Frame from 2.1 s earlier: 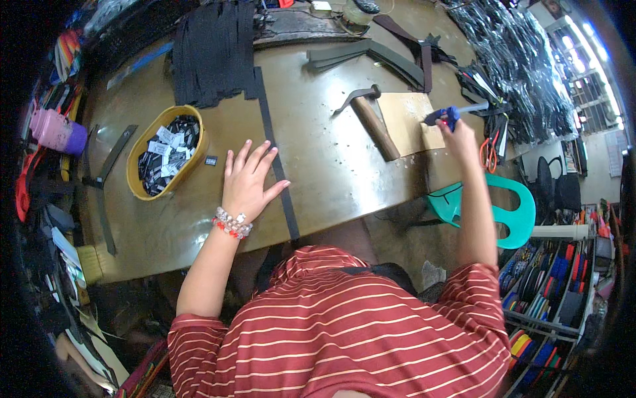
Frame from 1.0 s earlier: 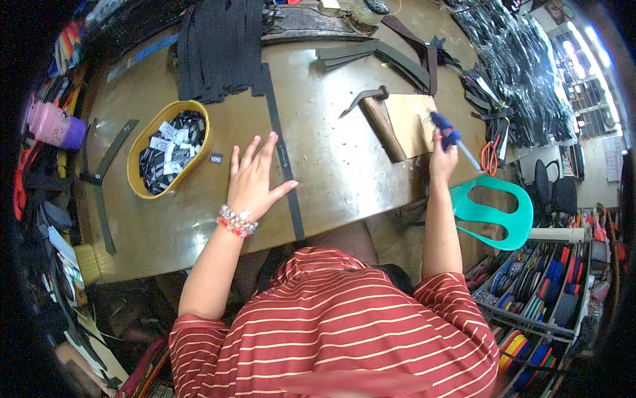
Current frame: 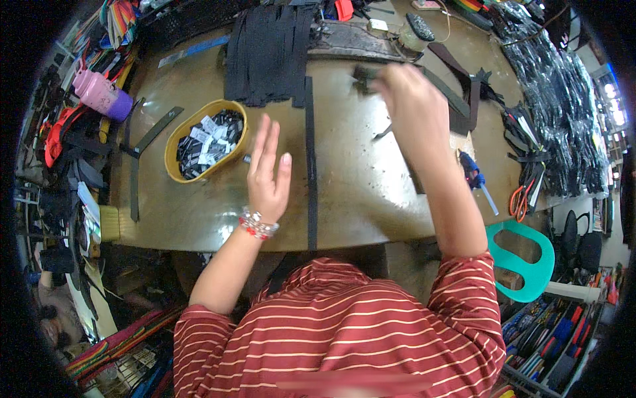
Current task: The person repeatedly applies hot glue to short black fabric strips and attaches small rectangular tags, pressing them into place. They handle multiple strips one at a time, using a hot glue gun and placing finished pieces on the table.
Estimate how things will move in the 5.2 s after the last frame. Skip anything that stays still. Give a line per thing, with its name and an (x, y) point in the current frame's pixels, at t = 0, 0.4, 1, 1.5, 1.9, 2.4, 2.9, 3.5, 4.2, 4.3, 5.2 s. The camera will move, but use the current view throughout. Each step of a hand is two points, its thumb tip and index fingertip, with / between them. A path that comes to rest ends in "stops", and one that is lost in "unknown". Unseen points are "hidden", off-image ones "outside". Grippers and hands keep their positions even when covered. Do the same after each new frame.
blue hot glue gun: (472, 170) (472, 170) (470, 174) (437, 135) (346, 177) (452, 141) (473, 177) stops
black fabric strip: (311, 164) (311, 164) (311, 164) (311, 164) (311, 164) (311, 164) (311, 164) (311, 164) (308, 193) (307, 193) (310, 168)
olive green V-shaped strap: (383, 75) (314, 166) (322, 174) (317, 170) (319, 169) (314, 172) stops
small black tag: (246, 159) (246, 159) (246, 159) (246, 159) (246, 159) (246, 159) (290, 180) (306, 171) (309, 173) stops
left hand: (293, 158)/(274, 120) (302, 171)/(293, 173) (310, 185)/(317, 172) (303, 175)/(308, 159) (309, 175)/(308, 155) (291, 176)/(297, 161) (281, 192)/(288, 182) (303, 174)/(298, 168) (318, 254)/(322, 242) (313, 236)/(317, 227) (297, 193)/(311, 179)
right hand: (385, 94)/(392, 88) (328, 169)/(328, 159) (446, 187)/(462, 191) (431, 155)/(448, 147) (346, 189)/(367, 173) (444, 155)/(447, 152) (398, 209)/(396, 204) (339, 182)/(340, 175) (334, 213)/(325, 201) (332, 215)/(320, 203) (318, 154)/(329, 152)

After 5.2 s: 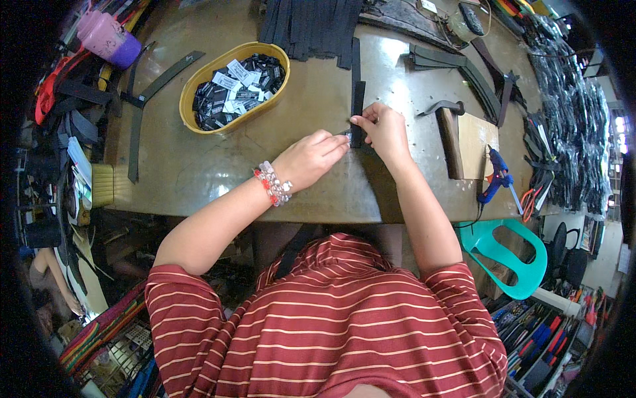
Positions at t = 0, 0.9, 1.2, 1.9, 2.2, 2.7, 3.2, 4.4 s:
wooden-handled hammer: (450, 139) (459, 146) (414, 185) (449, 134) (452, 143) stops
black fabric strip: (357, 134) (421, 159) (421, 159) (382, 135) (370, 103) (362, 143) (360, 139) (379, 144)
olive green V-shaped strap: (351, 138) (379, 163) (377, 161) (356, 135) (357, 134) (357, 145) (356, 146) (357, 141)
small black tag: (348, 138) (374, 159) hidden hidden hidden hidden hidden hidden
left hand: (328, 159)/(346, 146) (376, 230)/(389, 181) (370, 229)/(386, 182) (326, 132)/(336, 140) (352, 136)/(351, 127) (346, 134)/(355, 131) (345, 153)/(351, 152) (335, 155)/(348, 142)
right hand: (353, 120)/(364, 121) (443, 156)/(454, 127) (398, 211)/(409, 181) (444, 149)/(452, 129) (369, 99)/(381, 94) (367, 150)/(365, 136) (369, 154)/(365, 135) (368, 146)/(355, 143)

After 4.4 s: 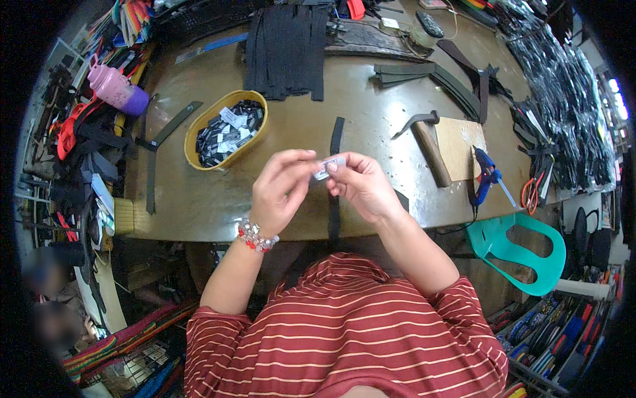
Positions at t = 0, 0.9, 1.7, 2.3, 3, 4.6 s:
blue hot glue gun: (487, 168) (487, 168) (488, 169) (370, 173) (465, 140) (481, 165)
white printed label: (329, 167) (346, 186) (316, 162) (317, 161) (314, 163) (339, 164)
left hand: (307, 177)/(314, 163) (340, 193)/(338, 172) (309, 165)/(310, 161) (307, 165)/(310, 161) (304, 168)/(307, 165) (329, 186)/(336, 172)
right hand: (337, 165)/(327, 164) (354, 190)/(352, 180) (473, 177)/(488, 181) (371, 187)/(390, 174) (450, 151)/(458, 146) (357, 183)/(349, 171)

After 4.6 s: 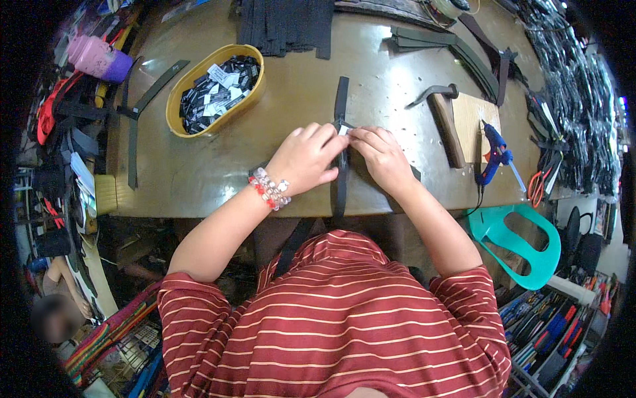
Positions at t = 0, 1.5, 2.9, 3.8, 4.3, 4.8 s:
wooden-handled hammer: (447, 126) (398, 156) (428, 108) (421, 98) (430, 103) (430, 103)
olive green V-shaped strap: (341, 128) (359, 144) (129, 119) stops
white printed label: (345, 131) (370, 150) hidden hidden hidden hidden
black fabric strip: hidden hidden hidden (283, 45) (341, 71) (330, 109)
left hand: (331, 156)/(340, 140) (375, 204)/(374, 164) (305, 36)/(291, 30) (287, 37)/(277, 31) (330, 124)/(347, 123) (325, 31)/(325, 8)
right hand: (362, 153)/(354, 140) (389, 187)/(400, 153) (428, 126)/(438, 106) (421, 112)/(429, 95) (349, 172)/(339, 158) (336, 207)/(336, 197)

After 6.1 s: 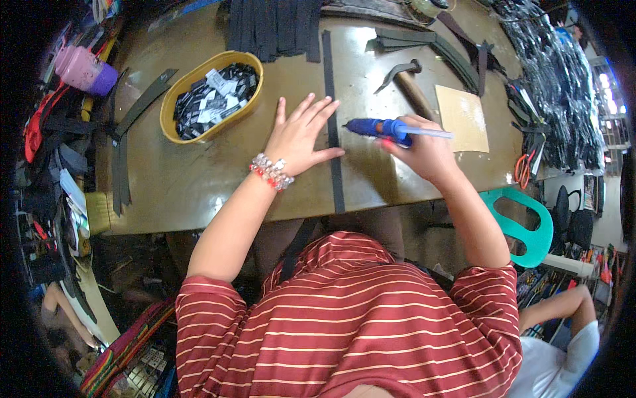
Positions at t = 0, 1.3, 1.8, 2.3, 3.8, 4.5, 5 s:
blue hot glue gun: (383, 128) (485, 132) (485, 132) (485, 132) (373, 124) (482, 132) (483, 132)
olive green V-shaped strap: (434, 38) (434, 38) (412, 28) (330, 125) stops
left hand: (340, 153)/(334, 102) (309, 111)/(287, 69) (320, 89)/(319, 54) (315, 128)/(306, 128) (322, 133)/(323, 107) (308, 120)/(309, 106) (179, 93)/(172, 95)
right hand: (379, 142)/(393, 127) (440, 46)/(447, 44) (420, 36)/(423, 31) (346, 129)/(344, 118) (367, 138)/(385, 124) (469, 147)/(489, 149) (441, 165)/(448, 157)

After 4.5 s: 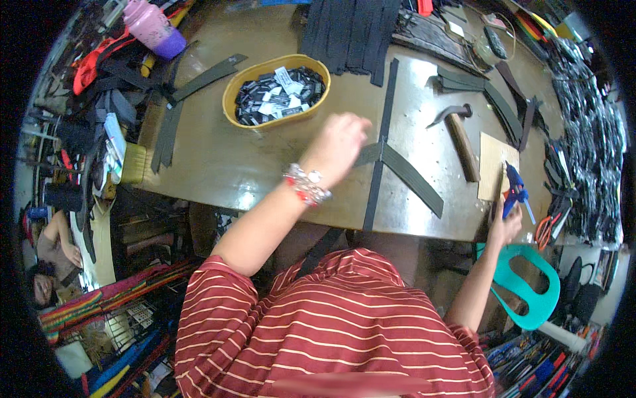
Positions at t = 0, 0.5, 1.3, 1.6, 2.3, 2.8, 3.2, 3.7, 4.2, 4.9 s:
wooden-handled hammer: (461, 143) (461, 143) (461, 143) (461, 143) (461, 143) (461, 143) (461, 143) (461, 143) (439, 202) (472, 161)
black fabric strip: (379, 165) (379, 165) (379, 165) (379, 165) (379, 166) (381, 144) (383, 144) (384, 144) (404, 167) (384, 197)
olive green V-shaped strap: (383, 151) (383, 151) (383, 151) (383, 151) (383, 151) (383, 151) (383, 151) (383, 151) (398, 170) (373, 213)
small black tag: hidden hidden (370, 179) (390, 165) (387, 153) (383, 153) (383, 154) (387, 153) (387, 153) hidden
small black tag: hidden hidden (369, 176) (359, 157) (331, 131) stops
left hand: (361, 138)/(365, 125) (245, 79)/(239, 79) (365, 180)/(362, 174) (360, 163)/(352, 157) (361, 217)/(377, 203) (384, 131)/(371, 126) (384, 132)/(370, 125) (384, 122)/(377, 104) (399, 230)/(408, 189) (374, 232)/(379, 230)
right hand: (500, 198)/(518, 205) (470, 210)/(479, 204) (373, 177)/(371, 173) (388, 160)/(388, 159) (399, 169)/(392, 158) (392, 180)/(386, 162) (390, 179)/(385, 161) (394, 141)/(384, 127) (426, 202)/(444, 169) (476, 155)/(478, 154)

